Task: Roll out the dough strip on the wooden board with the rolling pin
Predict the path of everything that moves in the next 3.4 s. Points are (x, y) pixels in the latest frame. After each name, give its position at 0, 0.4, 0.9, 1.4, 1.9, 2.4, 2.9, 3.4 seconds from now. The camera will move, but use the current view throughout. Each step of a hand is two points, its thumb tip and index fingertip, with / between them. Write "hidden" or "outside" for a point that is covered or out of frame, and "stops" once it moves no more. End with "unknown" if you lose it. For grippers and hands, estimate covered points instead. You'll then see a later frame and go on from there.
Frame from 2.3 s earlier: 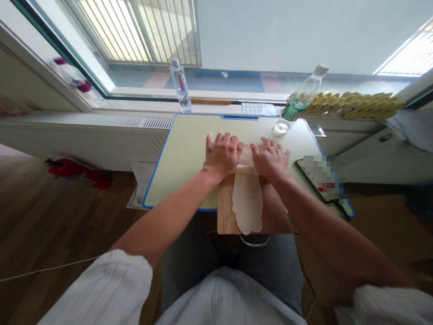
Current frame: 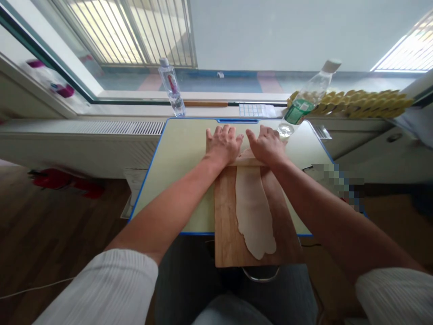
wooden rolling pin: (246, 162) (246, 162) (248, 182) (245, 189) (243, 162) (242, 197) (263, 183) (253, 191)
flat dough strip: (251, 197) (251, 197) (251, 197) (251, 197) (251, 197) (251, 197) (254, 207) (251, 221)
left hand: (242, 135)/(236, 130) (243, 141)/(237, 135) (248, 175)/(240, 158) (247, 186)/(236, 166) (240, 141)/(232, 132) (246, 206)/(244, 184) (252, 173)/(254, 164) (243, 173)/(251, 166)
right hand: (249, 130)/(259, 128) (249, 133)/(258, 132) (257, 172)/(268, 159) (255, 179)/(266, 165) (244, 133)/(255, 129) (256, 203)/(263, 181) (276, 194)/(271, 187) (275, 200)/(269, 195)

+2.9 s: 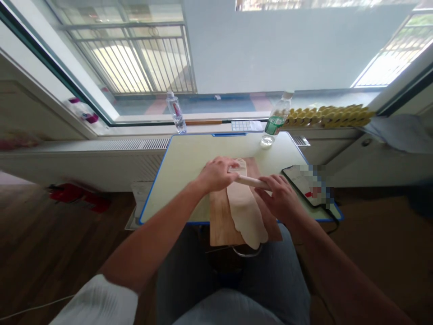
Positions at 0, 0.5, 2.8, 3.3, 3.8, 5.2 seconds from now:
wooden rolling pin: (248, 181) (242, 188) (217, 167) (214, 184) (215, 192) (213, 180)
flat dough strip: (243, 202) (243, 216) (234, 212) (234, 212) (234, 212) (239, 196)
left hand: (238, 172)/(240, 167) (234, 175)/(240, 169) (218, 158)/(215, 150) (222, 187)/(222, 173) (226, 203)/(227, 185) (208, 188)/(209, 181)
right hand: (257, 188)/(255, 184) (258, 194)/(255, 191) (225, 155)/(226, 152) (230, 177)/(234, 164) (234, 197)/(237, 178) (242, 164)/(240, 154)

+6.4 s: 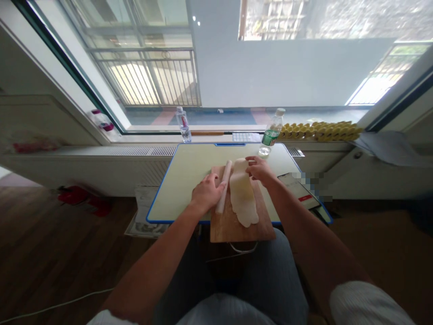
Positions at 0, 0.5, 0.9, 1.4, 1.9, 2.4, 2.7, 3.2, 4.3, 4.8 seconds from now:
wooden rolling pin: (224, 185) (224, 186) (224, 186) (224, 186) (224, 186) (217, 184) (227, 191) (235, 191) (235, 177) (236, 188)
flat dough strip: (242, 191) (245, 186) (247, 178) (257, 164) (236, 188) (236, 192) stops
left hand: (223, 183)/(218, 179) (232, 167)/(233, 173) (248, 144)/(245, 147) (252, 169)/(255, 171) (238, 217)/(242, 217) (216, 193)/(208, 193) (218, 200)/(217, 197) (229, 181)/(227, 176) (230, 161)/(227, 154) (229, 177)/(227, 168)
right hand: (245, 171)/(245, 160) (248, 170)/(246, 154) (247, 163)/(244, 158) (254, 165)/(251, 161) (246, 183)/(240, 181) (238, 186)/(237, 176) (239, 190)/(241, 180) (252, 180)/(250, 177) (242, 161)/(251, 158) (246, 176)/(253, 168)

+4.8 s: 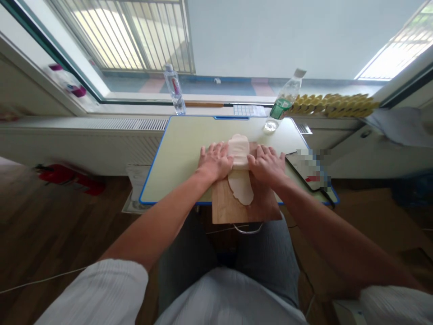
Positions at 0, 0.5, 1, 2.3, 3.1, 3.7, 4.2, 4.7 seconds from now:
wooden rolling pin: (240, 167) (242, 189) (235, 164) (244, 209) (246, 176) (241, 176) (245, 160) (242, 162)
left hand: (232, 154)/(228, 145) (235, 179)/(232, 176) (229, 143)/(225, 138) (239, 192)/(237, 188) (245, 154)/(243, 146) (232, 158)/(232, 148) (239, 140)/(239, 133) (235, 138)/(233, 137)
right hand: (250, 154)/(258, 145) (253, 168)/(255, 162) (241, 143)/(249, 136) (251, 186)/(255, 172) (255, 157)/(258, 153) (250, 164)/(258, 156) (250, 143)/(257, 143) (245, 156)/(251, 151)

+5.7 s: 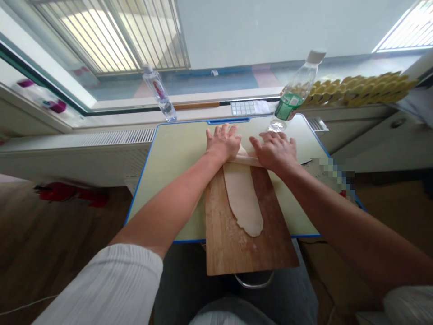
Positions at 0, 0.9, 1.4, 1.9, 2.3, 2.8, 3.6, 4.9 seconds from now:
wooden rolling pin: (248, 161) (242, 184) (237, 204) (238, 194) (239, 185) (241, 193) (246, 221) (244, 200)
left hand: (239, 135)/(238, 126) (237, 183)/(236, 168) (221, 214)/(221, 205) (227, 182)/(222, 176) (229, 167)/(218, 151) (228, 175)/(224, 158) (234, 225)/(233, 199) (237, 181)/(233, 163)
right hand: (252, 137)/(258, 135) (251, 187)/(257, 170) (256, 192)/(255, 189) unknown

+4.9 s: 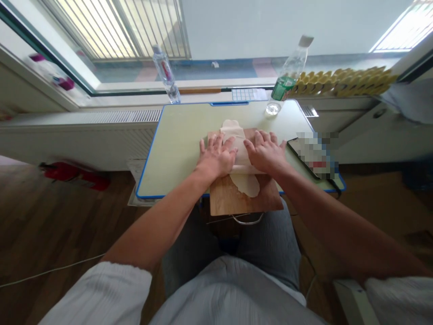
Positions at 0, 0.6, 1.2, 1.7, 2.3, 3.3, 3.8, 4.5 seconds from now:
wooden rolling pin: (241, 169) (244, 181) (242, 197) (244, 191) (237, 163) (236, 151) (236, 149) (238, 142)
left hand: (236, 149)/(233, 137) (238, 170)/(237, 153) (240, 199)/(240, 178) (240, 186)/(237, 171) (232, 141)/(229, 136) (228, 130)/(226, 124) (229, 128)/(226, 128) (231, 131)/(227, 126)
right hand: (246, 140)/(254, 132) (248, 163)/(259, 148) (250, 192)/(262, 171) (251, 179)/(256, 163) (241, 136)/(247, 134) (236, 126)/(243, 120) (243, 128)/(249, 125) (244, 123)/(247, 124)

